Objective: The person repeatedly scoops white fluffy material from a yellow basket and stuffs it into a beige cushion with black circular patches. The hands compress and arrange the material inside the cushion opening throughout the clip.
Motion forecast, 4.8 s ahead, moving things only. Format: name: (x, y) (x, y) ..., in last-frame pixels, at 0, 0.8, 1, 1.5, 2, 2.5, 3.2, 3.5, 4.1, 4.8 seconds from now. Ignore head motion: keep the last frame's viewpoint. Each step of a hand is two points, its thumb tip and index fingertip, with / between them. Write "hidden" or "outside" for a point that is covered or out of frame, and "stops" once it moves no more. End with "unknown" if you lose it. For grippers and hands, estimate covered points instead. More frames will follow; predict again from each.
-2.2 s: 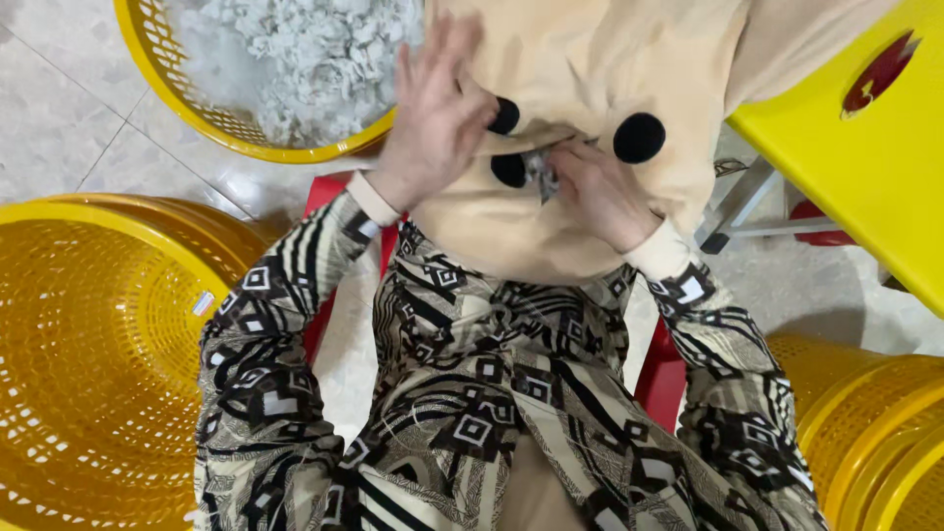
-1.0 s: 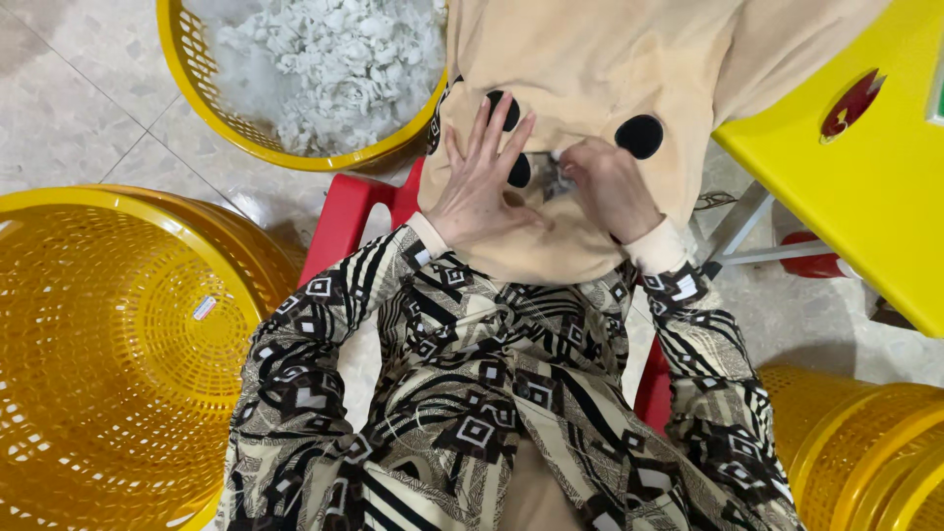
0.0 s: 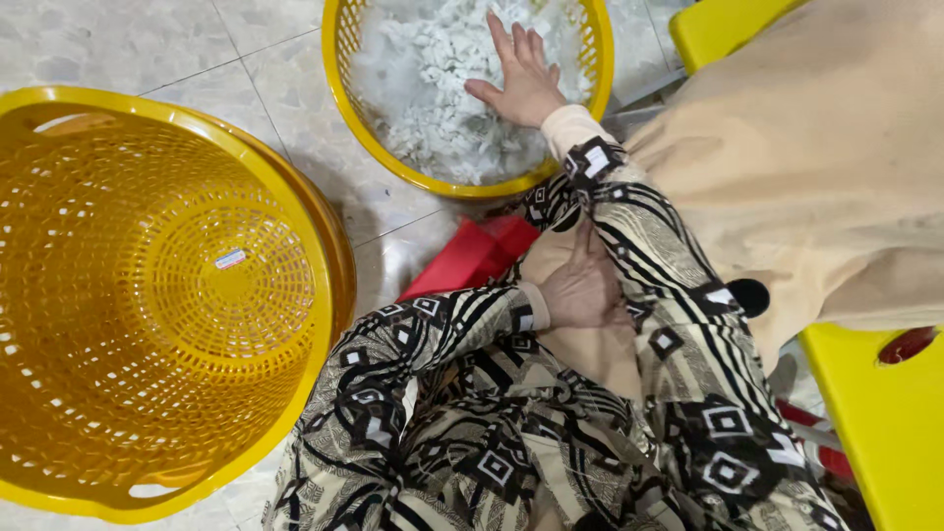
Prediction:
beige cushion cover with black circles: (752, 199) (729, 271) (766, 293) (707, 272) (703, 265) (702, 263) (712, 270) (706, 261) (746, 241) (751, 215)
clump of white stuffing: hidden hidden hidden hidden hidden hidden (672, 315) (672, 324) (652, 191) hidden
left hand: (623, 313)/(607, 274) (639, 300)/(642, 293) (685, 298)/(692, 295) (582, 391)/(579, 376) (590, 322)/(628, 299) (597, 324)/(617, 311) (633, 357)/(669, 274) (625, 357)/(659, 267) (632, 354)/(654, 269) (635, 353)/(647, 280)
right hand: (472, 92)/(491, 15) (715, 384)/(716, 367) (796, 402)/(804, 396) (682, 413)/(678, 402) (703, 369)/(710, 360) (692, 364)/(696, 359) (652, 344)/(678, 303) (676, 341)/(679, 334) (652, 212)/(659, 208) (538, 158)/(552, 76)

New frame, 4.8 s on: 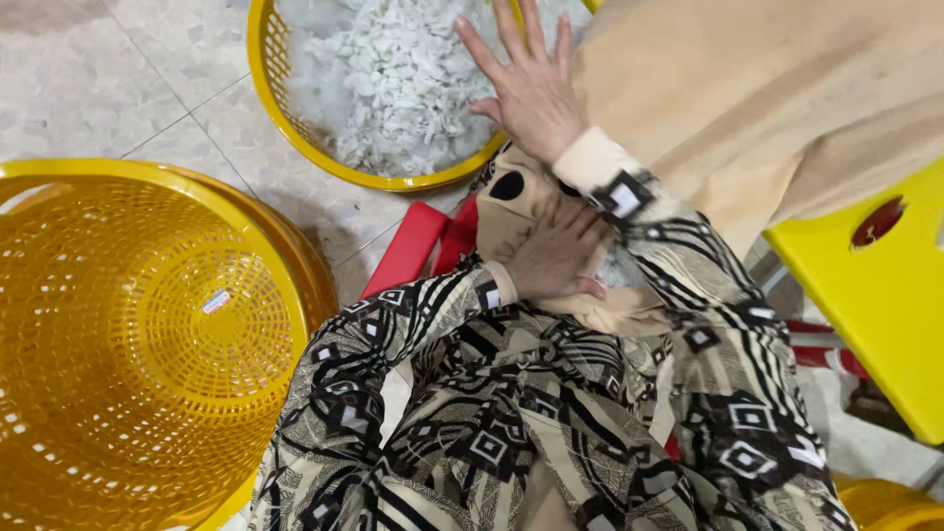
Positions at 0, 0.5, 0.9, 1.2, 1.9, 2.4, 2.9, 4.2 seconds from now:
beige cushion cover with black circles: (693, 133) (663, 195) (654, 202) (647, 196) (676, 171) (657, 184) (663, 174) (677, 150)
clump of white stuffing: hidden hidden (639, 262) (599, 207) hidden hidden hidden hidden
left hand: (608, 291)/(608, 218) (630, 286)/(655, 254) (634, 259)/(638, 253) (591, 183)/(599, 177) (425, 82)/(382, 13) (601, 320)/(639, 211) (599, 307)/(624, 198) (629, 288)/(628, 191)
right hand: (479, 114)/(469, 26) (644, 301)/(708, 233) (616, 313)/(684, 243) (614, 316)/(678, 245) (627, 310)/(662, 248) (591, 289)/(617, 243) (641, 256)/(631, 231) (632, 191)/(637, 160)

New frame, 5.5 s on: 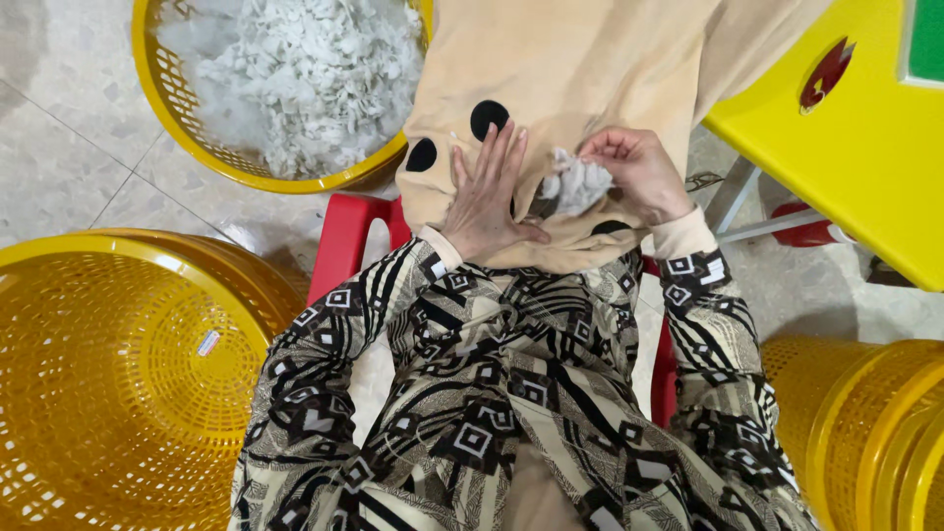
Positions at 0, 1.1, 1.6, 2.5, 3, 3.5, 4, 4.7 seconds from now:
beige cushion cover with black circles: (568, 96) (583, 43) (566, 25) (561, 112) (563, 118) (566, 119) (573, 108) (567, 107)
clump of white stuffing: hidden hidden hidden hidden hidden (556, 182) (380, 58) hidden
left hand: (545, 247)/(519, 133) (565, 233)/(550, 168) (562, 243)/(561, 148) (500, 153)/(501, 145) (545, 201)/(561, 173) (546, 188)/(550, 173) (384, 69)/(381, 61) (526, 245)/(515, 130)
right hand: (588, 159)/(581, 154) (323, 54)/(319, 38) (438, 119)/(446, 120) (605, 195)/(613, 194) (571, 209)/(597, 166) (577, 226)/(618, 163) (584, 221)/(597, 177) (534, 211)/(545, 172)

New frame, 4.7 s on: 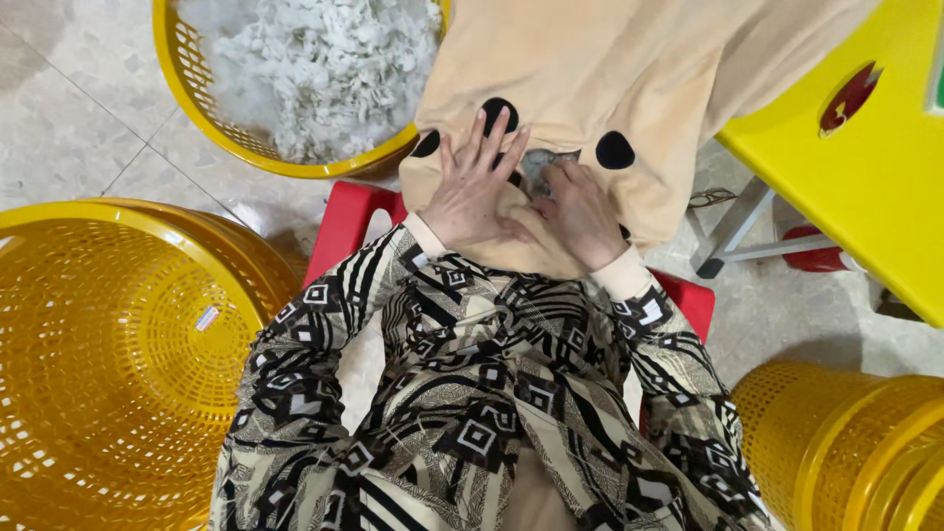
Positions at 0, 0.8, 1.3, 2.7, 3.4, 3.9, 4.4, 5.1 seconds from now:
beige cushion cover with black circles: (575, 103) (578, 87) (616, 24) (600, 99) (603, 97) (579, 108) (588, 108) (585, 91)
clump of white stuffing: hidden (593, 172) outside hidden hidden hidden hidden hidden
left hand: (523, 240)/(520, 123) (511, 245)/(512, 123) (524, 243)/(525, 130) (489, 162)/(483, 126) (489, 181)/(480, 168) (514, 208)/(490, 176) (491, 174)/(478, 161) (524, 210)/(501, 125)
right hand: (534, 206)/(548, 167) (601, 183)/(587, 169) (393, 15)/outside (563, 203)/(591, 124) (556, 225)/(592, 142) (528, 260)/(522, 246) (571, 218)/(590, 175) (533, 183)/(543, 133)

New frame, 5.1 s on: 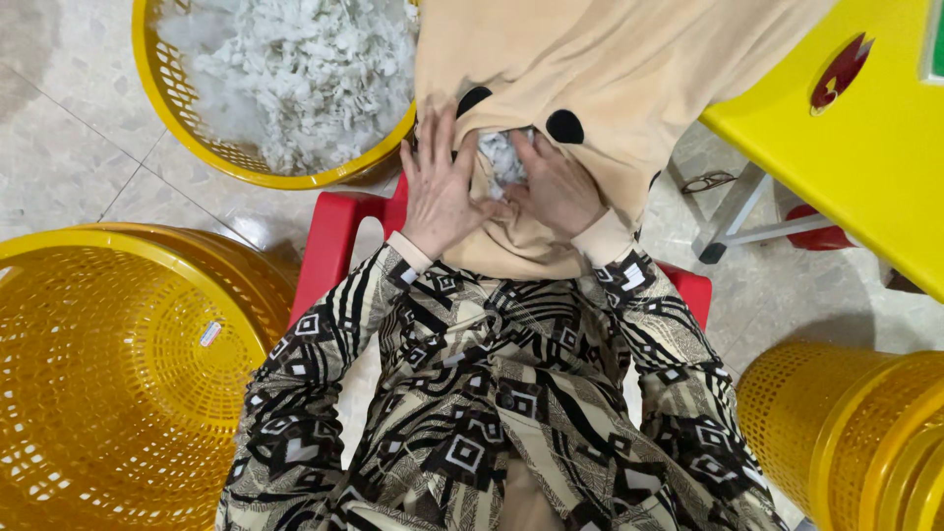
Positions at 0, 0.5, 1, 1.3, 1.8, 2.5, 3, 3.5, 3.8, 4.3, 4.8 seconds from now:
beige cushion cover with black circles: (553, 91) (566, 73) (564, 31) (570, 42) (549, 102) (555, 114) (547, 102) (545, 91) (554, 78) (539, 84) (560, 79)
clump of white stuffing: hidden (541, 151) (326, 29) hidden hidden hidden hidden hidden hidden hidden hidden
clump of white stuffing: hidden hidden hidden hidden hidden (523, 188) (500, 155) outside hidden hidden hidden
left hand: (503, 213)/(472, 131) (504, 235)/(476, 129) (508, 230)/(478, 129) (509, 228)/(481, 130) (523, 225)/(500, 163) (516, 173)/(526, 155) (487, 134)/(493, 117) outside (294, 31)/outside (508, 207)/(475, 109) (506, 243)/(474, 139)
right hand: (509, 187)/(515, 136) (540, 149)/(538, 139) (331, 39)/(322, 11) (352, 70)/(323, 7) (551, 242)/(551, 197) (554, 253)/(576, 185) (523, 202)/(527, 161) (533, 207)/(535, 169) (544, 191)/(542, 166) (533, 171)/(528, 147) (543, 166)/(543, 152)

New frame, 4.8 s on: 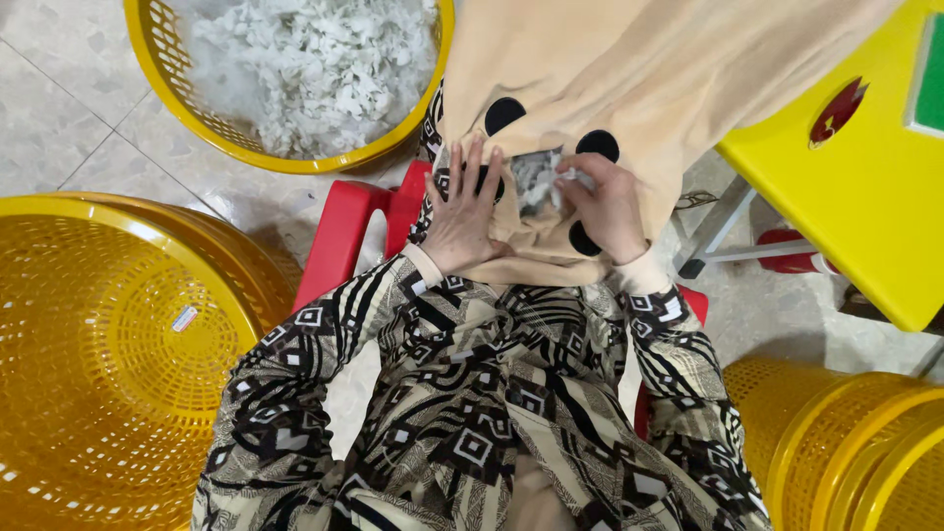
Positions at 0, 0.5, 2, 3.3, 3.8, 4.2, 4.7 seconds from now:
beige cushion cover with black circles: (583, 100) (582, 64) (594, 96) (593, 102) (589, 126) (583, 132) (579, 133)
clump of white stuffing: (558, 180) (531, 82) hidden hidden hidden hidden hidden
left hand: (513, 255)/(493, 150) (517, 252)/(498, 147) (524, 249)/(506, 149) (525, 256)/(506, 150) (525, 258)/(497, 153) (521, 258)/(496, 156) (531, 237)/(510, 151)
right hand: (560, 184)/(561, 170) (539, 84)/(538, 65) (574, 188)/(570, 172) (563, 184)/(582, 162) (611, 204)/(616, 199) (631, 218)/(644, 214) (635, 212)/(649, 212)

